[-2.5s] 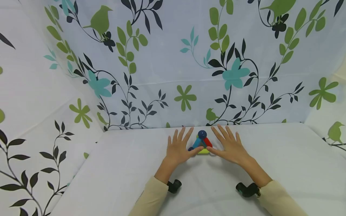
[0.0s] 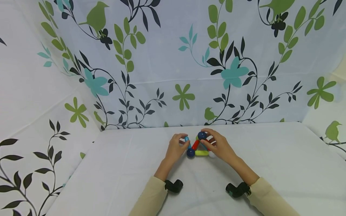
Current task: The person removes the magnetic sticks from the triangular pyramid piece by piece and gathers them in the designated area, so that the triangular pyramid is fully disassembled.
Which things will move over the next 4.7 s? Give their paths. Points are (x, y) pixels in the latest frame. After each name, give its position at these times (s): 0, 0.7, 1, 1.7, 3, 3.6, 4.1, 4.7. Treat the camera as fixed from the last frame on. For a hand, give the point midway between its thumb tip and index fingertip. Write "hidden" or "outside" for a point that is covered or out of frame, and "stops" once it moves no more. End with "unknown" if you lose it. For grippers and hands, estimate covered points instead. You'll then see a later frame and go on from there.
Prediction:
dark blue magnetic ball: (202, 136) (202, 136) (202, 136) (204, 135) (219, 134) (221, 140) (219, 141) (214, 145)
red magnetic stick: hidden hidden hidden hidden (209, 136) (210, 139) (209, 140) (204, 143)
red magnetic stick: hidden hidden (207, 142) hidden (215, 144) (215, 147) (214, 148) (207, 151)
left hand: (186, 138) (186, 143) (191, 145) (192, 148) (191, 147) (190, 145) (190, 144) (198, 145)
right hand: (198, 136) (199, 137) (199, 137) (200, 137) (216, 133) (217, 139) (217, 140) (211, 144)

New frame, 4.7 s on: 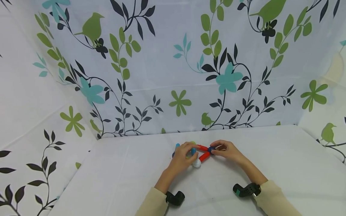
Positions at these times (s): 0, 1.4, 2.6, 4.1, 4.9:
magnetic stick-and-ball structure: (193, 154) (182, 151) (178, 151) (180, 156) (183, 163)
dark blue magnetic ball: (211, 150) (207, 157) (207, 156) (209, 149) (206, 145)
red magnetic stick: (202, 148) (198, 151) (199, 151) (196, 151) (193, 153)
red magnetic stick: (204, 157) (197, 160) (198, 166) stops
lime green magnetic ball: (192, 143) (190, 145) hidden (188, 149) (183, 150)
left hand: (196, 151) (197, 160) (199, 153) (188, 148) (183, 150)
right hand: (209, 148) (203, 157) (202, 155) (205, 148) (203, 144)

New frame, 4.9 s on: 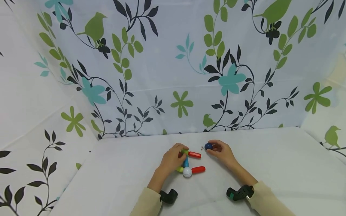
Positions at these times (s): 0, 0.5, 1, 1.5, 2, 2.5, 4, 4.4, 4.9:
red magnetic stick: (195, 155) (196, 157) (196, 157) (196, 157) (196, 157) (197, 158) (199, 160) (201, 156) (206, 151)
right hand: (205, 146) (205, 146) (207, 142) (202, 146) (196, 156) (194, 159) (197, 161) (199, 157) (203, 152)

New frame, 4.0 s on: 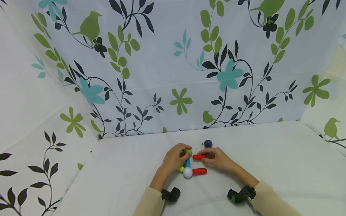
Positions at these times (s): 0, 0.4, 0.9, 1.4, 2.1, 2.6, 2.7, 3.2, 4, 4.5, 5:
red magnetic stick: (199, 157) (202, 153) (206, 147) (213, 143) (223, 141) (221, 143) stops
left hand: (188, 151) (188, 151) (187, 151) (188, 151) (187, 151) (187, 151) (187, 151) (187, 151) (185, 154) (186, 160) (187, 170)
right hand: (198, 157) (200, 154) (203, 148) (211, 143) (220, 140) (221, 142) (221, 142) (221, 142) (224, 141) (222, 146) (207, 158)

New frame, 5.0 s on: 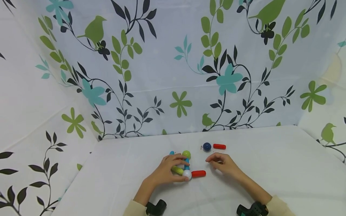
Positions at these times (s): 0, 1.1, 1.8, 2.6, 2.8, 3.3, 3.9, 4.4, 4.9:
red magnetic stick: (198, 174) (199, 173) (199, 174) (206, 167) (210, 163) (216, 157) (222, 154) stops
lime green magnetic ball: (187, 155) (186, 154) (186, 154) (186, 154) (186, 154) (186, 154) (187, 154) (192, 162) (193, 164)
right hand: (206, 160) (195, 173) (195, 174) (203, 168) (206, 164) (212, 158) (219, 153) (221, 153) (221, 152)

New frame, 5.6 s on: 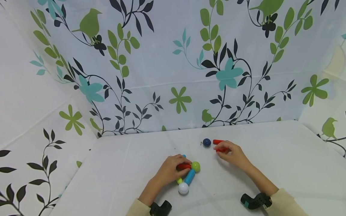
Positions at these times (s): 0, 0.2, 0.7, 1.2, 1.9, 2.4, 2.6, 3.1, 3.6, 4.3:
lime green magnetic ball: (195, 167) (196, 167) (197, 169) (198, 170) (199, 169) (199, 168) (200, 168) (202, 163) (207, 154) (208, 151)
left hand: (188, 166) (189, 167) (190, 168) (189, 165) (192, 170) (192, 174) (192, 174) (192, 175) (192, 175) (192, 171)
right hand: (213, 151) (208, 155) (196, 166) (195, 169) (195, 168) (196, 168) (196, 167) (199, 162) (204, 154) (205, 151)

